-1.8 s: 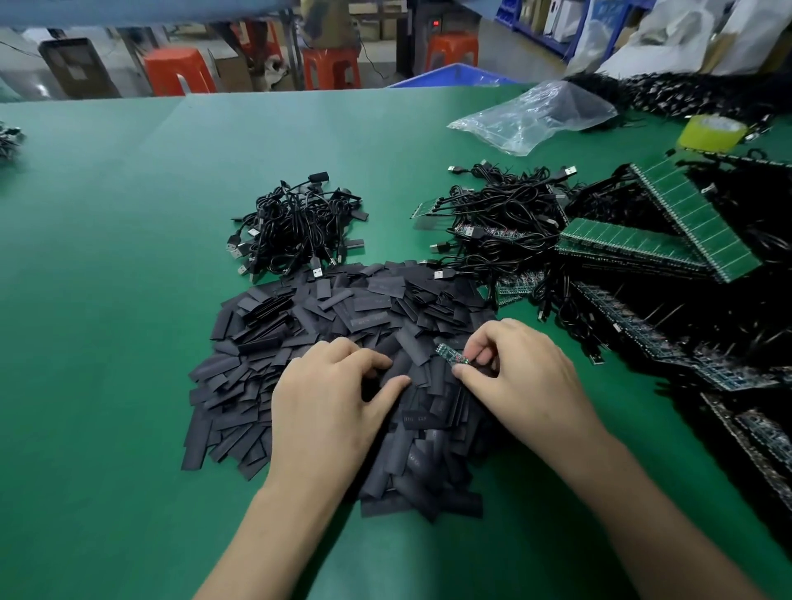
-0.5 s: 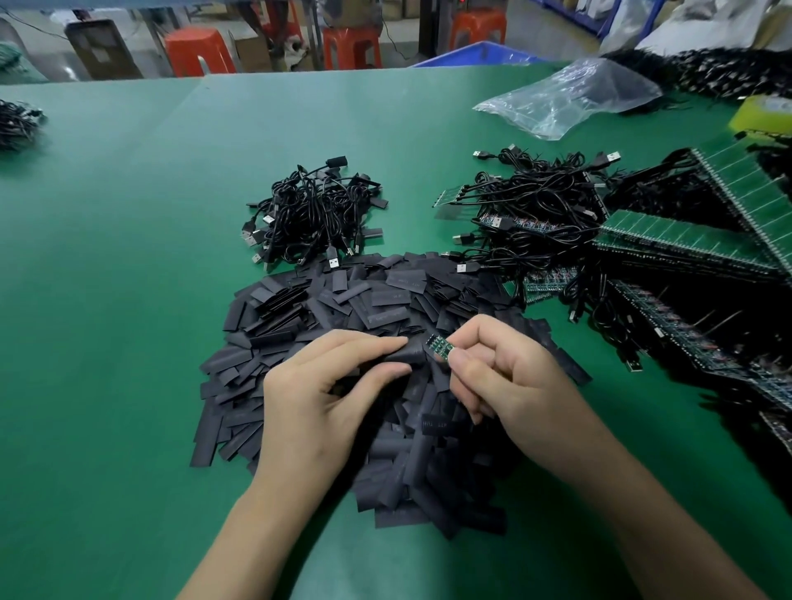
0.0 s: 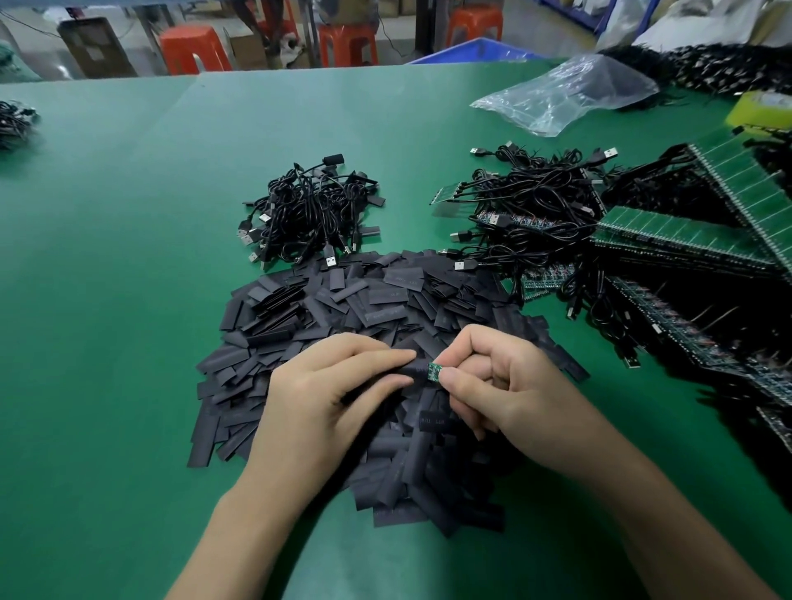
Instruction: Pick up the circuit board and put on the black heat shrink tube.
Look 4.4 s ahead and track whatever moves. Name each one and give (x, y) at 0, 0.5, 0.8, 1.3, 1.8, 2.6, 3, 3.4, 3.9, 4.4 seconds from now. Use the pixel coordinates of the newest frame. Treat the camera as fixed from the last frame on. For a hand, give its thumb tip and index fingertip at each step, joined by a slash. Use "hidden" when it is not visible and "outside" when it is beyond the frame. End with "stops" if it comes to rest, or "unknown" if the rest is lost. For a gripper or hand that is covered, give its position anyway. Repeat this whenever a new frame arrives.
small circuit board with black USB cable: (433, 371) (428, 388) (438, 372) (433, 382) (429, 388) (423, 377) (421, 389) (421, 392) (422, 354) (400, 344)
black heat shrink tube: (408, 369) (415, 388) (409, 374) (416, 383) (412, 389) (406, 379) (412, 390) (414, 392) (417, 352) (396, 341)
left hand: (402, 374)/(403, 351) (418, 393)/(421, 368) (405, 380)/(404, 357) (414, 389)/(413, 366) (426, 391)/(424, 369) (416, 387)/(417, 362) (420, 391)/(418, 368) (421, 391)/(425, 373) (395, 359)/(389, 334) (370, 342)/(370, 321)
right hand: (441, 374)/(444, 381) (441, 386)/(442, 380) (450, 376)/(455, 382) (445, 382)/(451, 397) (441, 389)/(443, 402) (443, 379)/(445, 393) (437, 390)/(442, 406) (437, 390)/(442, 408) (444, 368)/(444, 383) (438, 373)/(431, 372)

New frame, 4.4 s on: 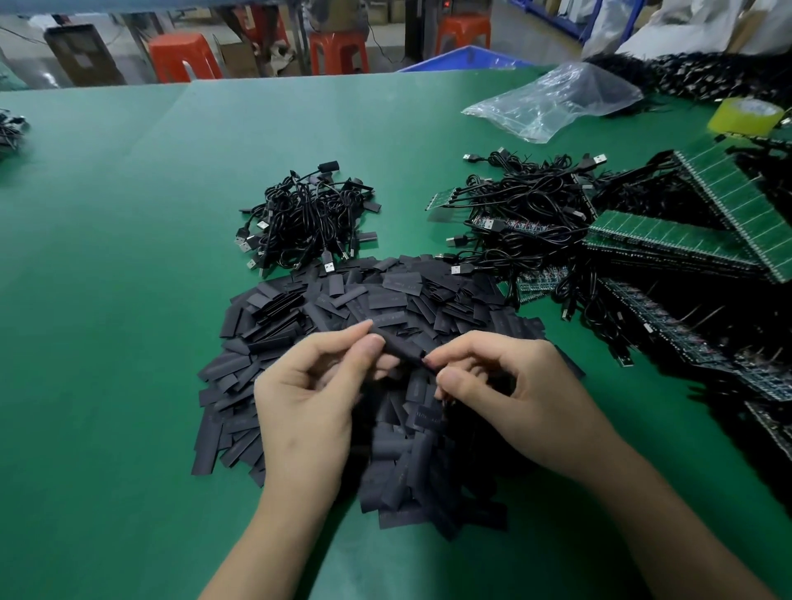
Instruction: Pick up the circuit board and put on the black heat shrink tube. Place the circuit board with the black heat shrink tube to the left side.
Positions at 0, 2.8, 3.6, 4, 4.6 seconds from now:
strip of joined circuit boards with cables: (443, 204) (492, 329) (421, 347) (420, 361) (420, 369)
small circuit board with black USB cable: hidden (470, 345) (394, 357) (396, 368) (398, 376)
small circuit board with black USB cable: hidden (486, 334) (409, 352) (410, 364) (412, 371)
left hand: (373, 347)/(372, 326) (390, 342)/(428, 353) (410, 365)/(404, 363) (399, 377)/(403, 374) (416, 381)/(414, 380)
right hand: (440, 376)/(433, 375) (538, 243)/(510, 342) (412, 349)/(422, 366) (414, 359)/(409, 367) (418, 367)/(406, 377)

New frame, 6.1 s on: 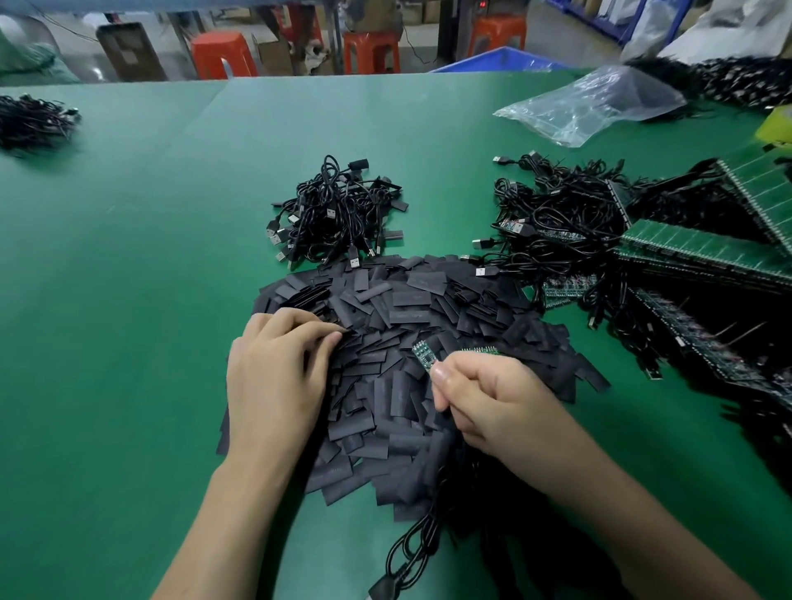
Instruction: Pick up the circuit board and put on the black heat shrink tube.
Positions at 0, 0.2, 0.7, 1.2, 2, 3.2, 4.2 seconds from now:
strip of joined circuit boards with cables: (476, 358) (451, 336) (457, 336) (459, 332) (477, 353) stops
small circuit board with black USB cable: (427, 358) (440, 369) (440, 372) (440, 367) (441, 359) (427, 390) (428, 367)
black heat shrink tube: (332, 334) (368, 337) (416, 369) (397, 351) (405, 357) (411, 390) (412, 368)
small circuit board with black USB cable: (464, 356) (450, 336) (456, 335) (455, 332) hidden (464, 359) (464, 359)
left hand: (332, 334)/(334, 333) (360, 333)/(369, 328) (426, 376)/(423, 351) (408, 362)/(406, 339) (416, 366)/(413, 341) (423, 395)/(427, 372) (426, 377)/(420, 353)
right hand: (432, 364)/(442, 413) (444, 354)/(453, 387) (442, 365)/(451, 388) (476, 336)/(458, 377) (451, 360)/(473, 403) (439, 386)/(461, 418) (447, 375)/(453, 389)

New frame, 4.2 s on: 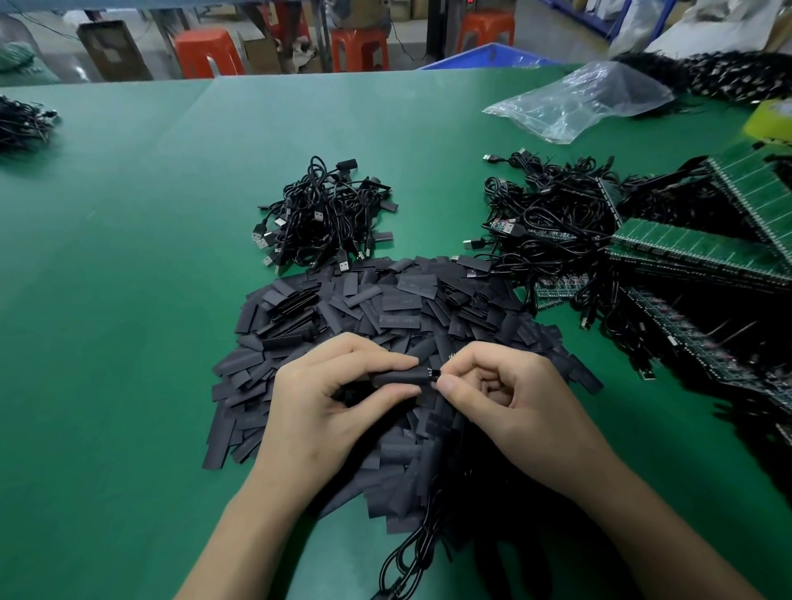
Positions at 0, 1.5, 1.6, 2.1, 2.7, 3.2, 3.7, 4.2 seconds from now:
small circuit board with black USB cable: (418, 375) (417, 386) (419, 386) (420, 357) (415, 356) (407, 349) (412, 198) (293, 122)
black heat shrink tube: (402, 376) (408, 386) (410, 386) (416, 354) (413, 354) (405, 347) (409, 196) (293, 120)
left hand: (416, 386)/(410, 361) (419, 391)/(418, 373) (420, 392)/(419, 373) (403, 366)/(394, 334) (422, 380)/(397, 329) (411, 375)/(394, 327) (393, 350)/(363, 295) (428, 376)/(424, 354)
right hand: (438, 382)/(444, 398) (435, 393)/(438, 419) (435, 392)/(438, 417) (442, 372)/(439, 398) (438, 377)/(440, 404) (430, 379)/(433, 402) (471, 290)/(449, 294) (308, 145)/(330, 149)

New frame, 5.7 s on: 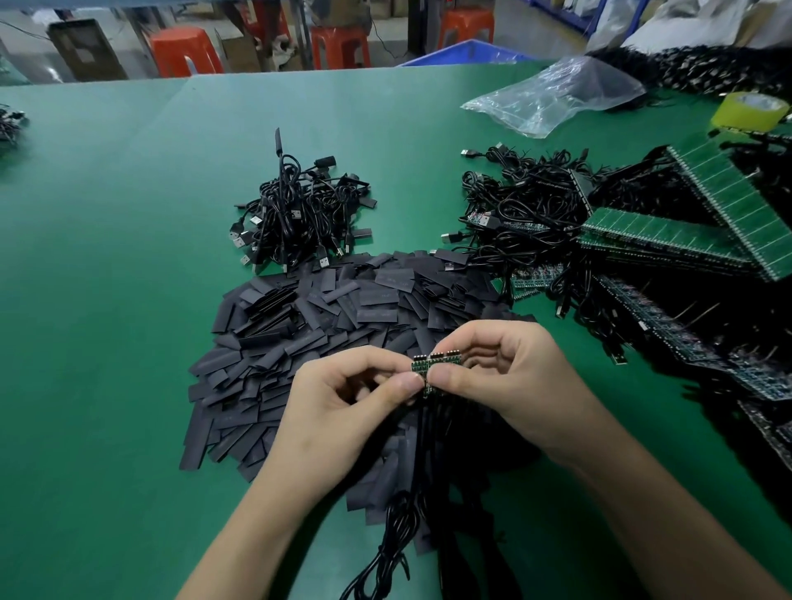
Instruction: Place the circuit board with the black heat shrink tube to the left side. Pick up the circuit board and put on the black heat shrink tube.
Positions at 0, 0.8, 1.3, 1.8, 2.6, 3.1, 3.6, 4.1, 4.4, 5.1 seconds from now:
strip of joined circuit boards with cables: (439, 367) (437, 381) (429, 371) (429, 382) hidden hidden hidden hidden hidden hidden
small circuit board with black USB cable: (421, 371) (421, 383) (411, 372) (411, 383) (395, 354) (423, 336) (411, 361) (417, 359) (414, 367) (426, 390)
black heat shrink tube: hidden hidden hidden hidden hidden (290, 344) (370, 358) (374, 356) (374, 360) (394, 387)
left hand: (418, 381)/(422, 375) (417, 393)/(430, 387) (428, 386)/(424, 380) (419, 391)/(421, 390) (400, 369)/(397, 367) (309, 341)/(301, 335) (372, 365)/(369, 343) (371, 360)/(373, 344) (375, 364)/(374, 346) (403, 394)/(403, 366)
right hand: (422, 378)/(427, 360) (427, 388)/(426, 379) (420, 382)/(419, 370) (420, 385)/(425, 382) (391, 393)/(402, 405) (441, 348)/(465, 392) (426, 367)/(460, 406) (432, 365)/(469, 400) (427, 371)/(469, 409) (438, 391)/(485, 414)

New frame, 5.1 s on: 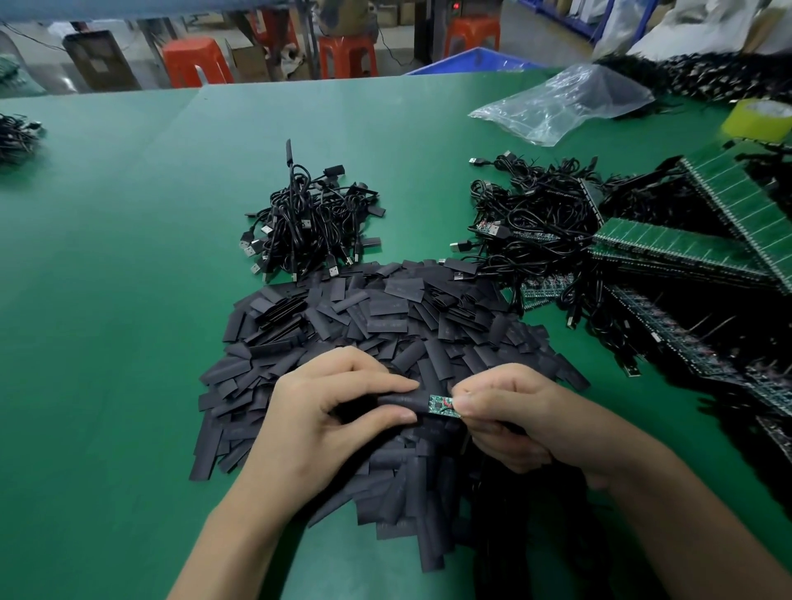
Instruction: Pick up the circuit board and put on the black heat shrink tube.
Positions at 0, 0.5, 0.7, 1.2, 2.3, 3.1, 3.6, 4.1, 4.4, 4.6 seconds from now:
small circuit board with black USB cable: (438, 405) (429, 411) (427, 401) (423, 397) (419, 402) (414, 368) (403, 361) (377, 220) (362, 138) (286, 105)
black heat shrink tube: (405, 401) (415, 411) (411, 402) (410, 398) (412, 402) (410, 365) (400, 357) (374, 219) (359, 137) (283, 105)
left hand: (414, 408)/(414, 379) (434, 416)/(428, 392) (421, 406)/(419, 384) (426, 404)/(419, 381) (423, 405)/(418, 386) (418, 383)/(388, 344) (401, 374)/(378, 341) (365, 346)/(343, 315) (320, 334)/(332, 327) (300, 330)/(323, 323)
right hand: (449, 405)/(497, 429) (442, 410)/(487, 435) (445, 392)/(460, 426) (449, 392)/(452, 415) (436, 402)/(439, 421) (434, 380)/(431, 406) (436, 390)/(427, 405) (468, 371)/(448, 380) (406, 191)/(392, 199) (326, 124)/(326, 135)

